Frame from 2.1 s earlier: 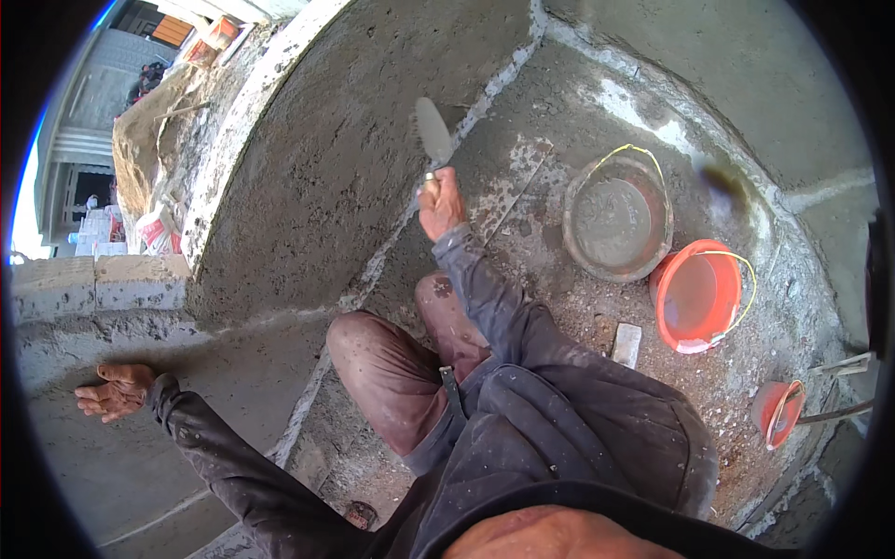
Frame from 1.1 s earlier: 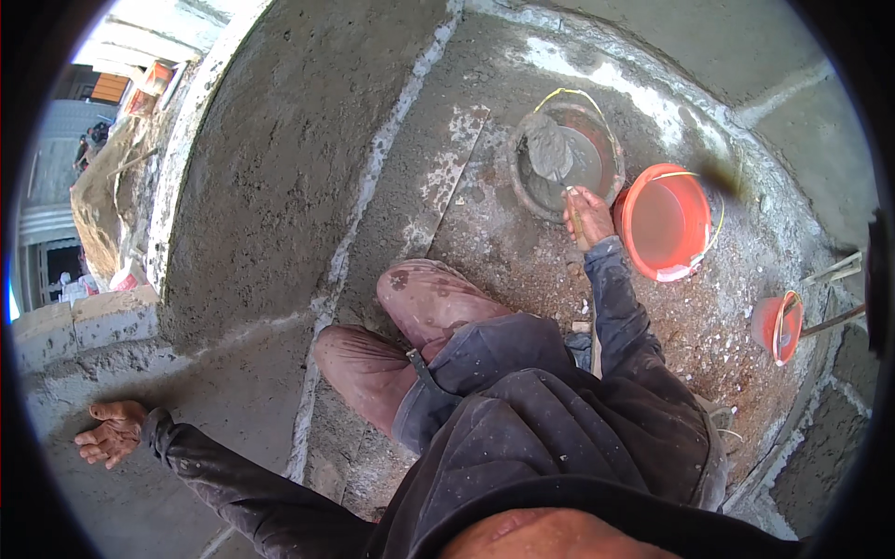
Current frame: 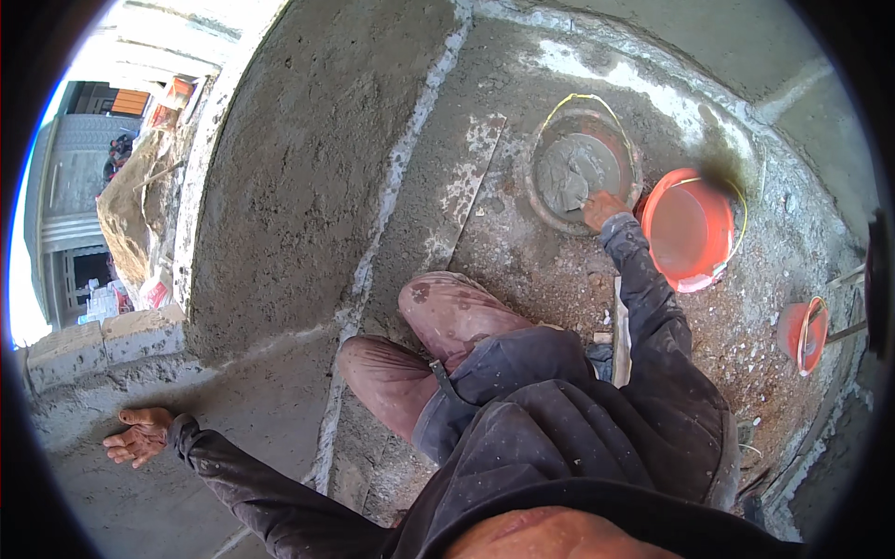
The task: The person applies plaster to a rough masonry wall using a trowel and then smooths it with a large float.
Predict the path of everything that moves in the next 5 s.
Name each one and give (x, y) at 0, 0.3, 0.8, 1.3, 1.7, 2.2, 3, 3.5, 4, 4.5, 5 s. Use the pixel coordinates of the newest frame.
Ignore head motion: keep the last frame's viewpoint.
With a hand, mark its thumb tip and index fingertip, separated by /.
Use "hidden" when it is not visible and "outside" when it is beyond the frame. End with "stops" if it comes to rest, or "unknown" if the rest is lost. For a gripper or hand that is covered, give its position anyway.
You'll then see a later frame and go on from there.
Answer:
pointed trowel with wooden handle: (579, 198) (572, 190) (475, 39) (602, 189) (563, 171) (491, 18) (595, 197) stops
long plastering float: (621, 335) (621, 335) (621, 335) (621, 335) (621, 335) (621, 335) (621, 335) (621, 335) (624, 328) (378, 302) (248, 146)
right hand: (596, 205)/(600, 203) (584, 201)/(577, 204) (455, 81)/(469, 65) (608, 187)/(614, 180) (585, 183)/(577, 187) (473, 58)/(488, 43) (603, 204)/(607, 203) (607, 195)/(611, 180) (618, 345)/(640, 332) (505, 230)/(507, 195) (281, 153)/(291, 119)

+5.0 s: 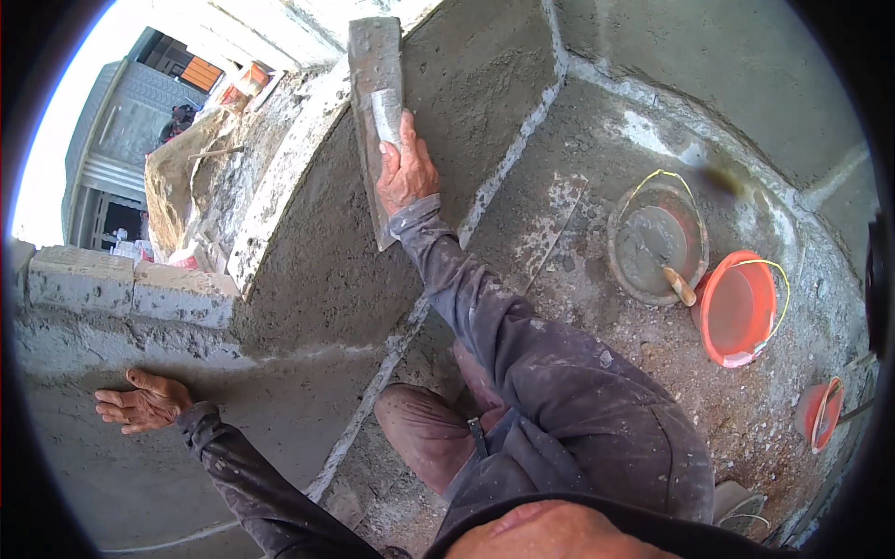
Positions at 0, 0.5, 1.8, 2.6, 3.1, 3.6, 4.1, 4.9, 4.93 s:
long plastering float: (382, 133) (413, 128) (387, 131) (474, 161) (477, 145) (453, 178) (466, 159) (453, 79) (471, 86)
right hand: (392, 156)/(410, 126) (425, 158)/(442, 133) (405, 157)/(426, 126) (485, 158)/(500, 153) (488, 147)/(502, 139) (462, 179)/(479, 168) (472, 155)/(487, 145) (458, 102)/(473, 80) (472, 108)/(486, 91)

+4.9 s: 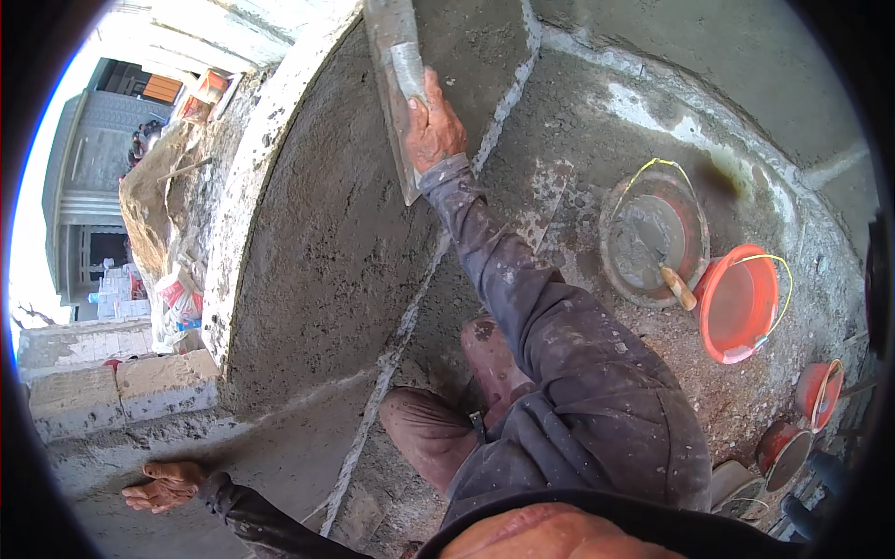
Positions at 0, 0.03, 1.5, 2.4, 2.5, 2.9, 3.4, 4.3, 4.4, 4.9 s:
long plastering float: (403, 87) (428, 90) (446, 67) (476, 45) (489, 83) (428, 113) (407, 160) (374, 174) (422, 181) (535, 239)
right hand: (416, 106)/(432, 76) (434, 109)/(449, 85) (462, 81)/(478, 67) (492, 41)/(497, 39) (499, 64)/(499, 70) (439, 128)/(454, 107) (414, 187)/(433, 163) (387, 206)/(407, 175) (430, 190)/(447, 173) (541, 239)/(559, 211)

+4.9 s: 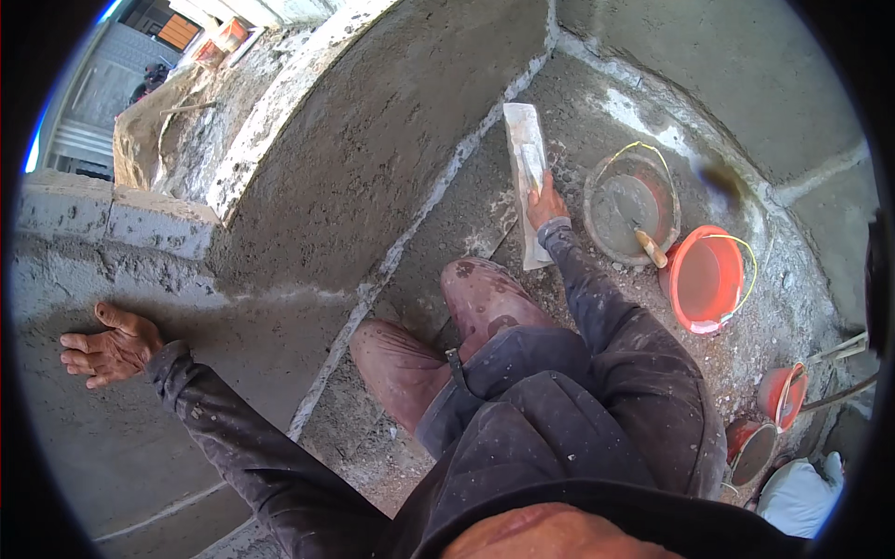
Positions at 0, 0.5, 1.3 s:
pointed trowel with wooden handle: (638, 232) (638, 232) (644, 208)
long plastering float: (529, 184) (576, 306) (576, 306)
right hand: (532, 191)/(550, 171) (613, 273)/(616, 263) (646, 234)/(649, 228)

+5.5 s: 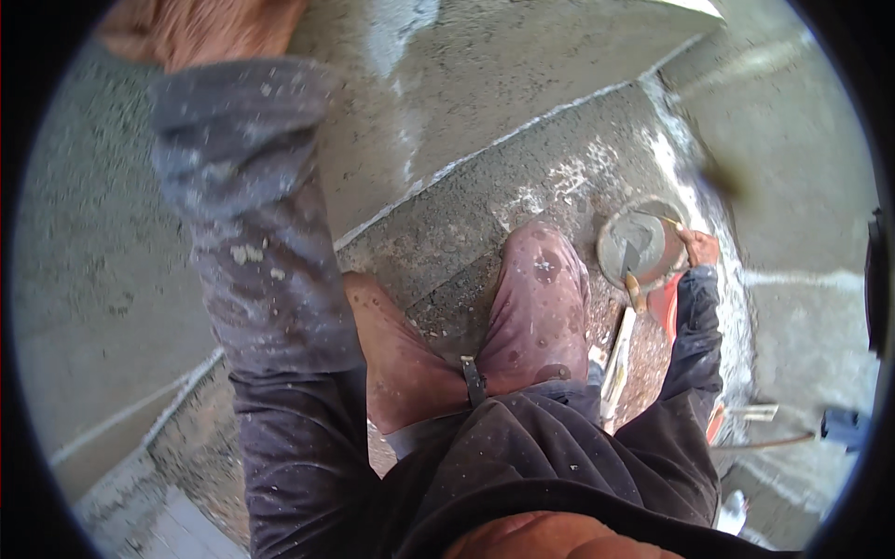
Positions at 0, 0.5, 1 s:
pointed trowel with wooden handle: (629, 273) (580, 280) (534, 287)
gray mortar bucket with yellow handle: (642, 243) (557, 264) (554, 270)
right hand: (678, 225)/(684, 242) (618, 240)/(634, 241) (544, 301)/(555, 304)

